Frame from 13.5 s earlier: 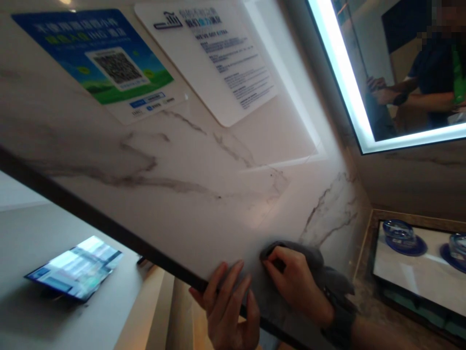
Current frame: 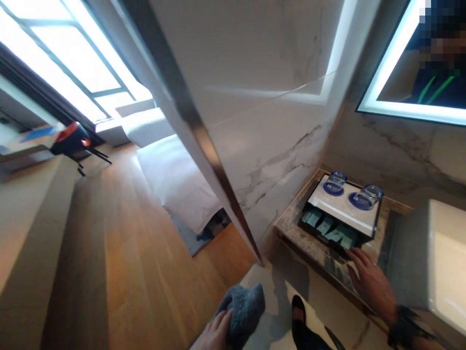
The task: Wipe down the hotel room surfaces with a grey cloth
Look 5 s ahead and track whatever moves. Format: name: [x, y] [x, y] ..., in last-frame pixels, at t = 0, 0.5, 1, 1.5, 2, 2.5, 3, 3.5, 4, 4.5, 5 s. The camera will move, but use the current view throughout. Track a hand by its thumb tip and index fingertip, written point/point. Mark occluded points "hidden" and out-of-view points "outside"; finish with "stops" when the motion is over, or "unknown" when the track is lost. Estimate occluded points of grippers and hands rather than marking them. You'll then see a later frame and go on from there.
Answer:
right hand: [348, 266]/[345, 254] outside unknown

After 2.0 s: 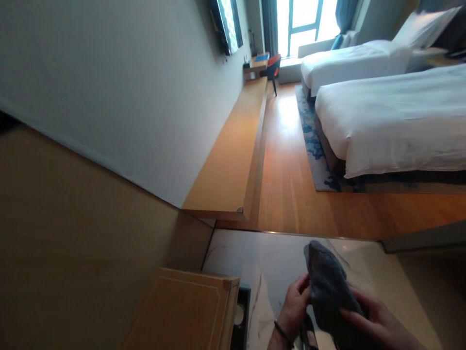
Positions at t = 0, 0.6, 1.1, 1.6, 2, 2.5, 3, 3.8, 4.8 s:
grey cloth: [330, 289] [284, 222] [219, 190] [215, 181] [220, 188] [221, 190] [219, 186] [217, 181] [212, 170]
left hand: [318, 285]/[321, 280] [255, 220]/[258, 227] [187, 173]/[190, 176] [216, 194]/[218, 192] [230, 199]/[233, 201] [234, 200]/[237, 202] [235, 200]/[236, 201] [235, 198]/[237, 199] [238, 184]/[242, 186]
right hand: [342, 309]/[331, 300] [299, 212]/[308, 220] [232, 174]/[232, 177] [238, 184]/[238, 186] [245, 193]/[246, 197] [251, 191]/[253, 194] unknown

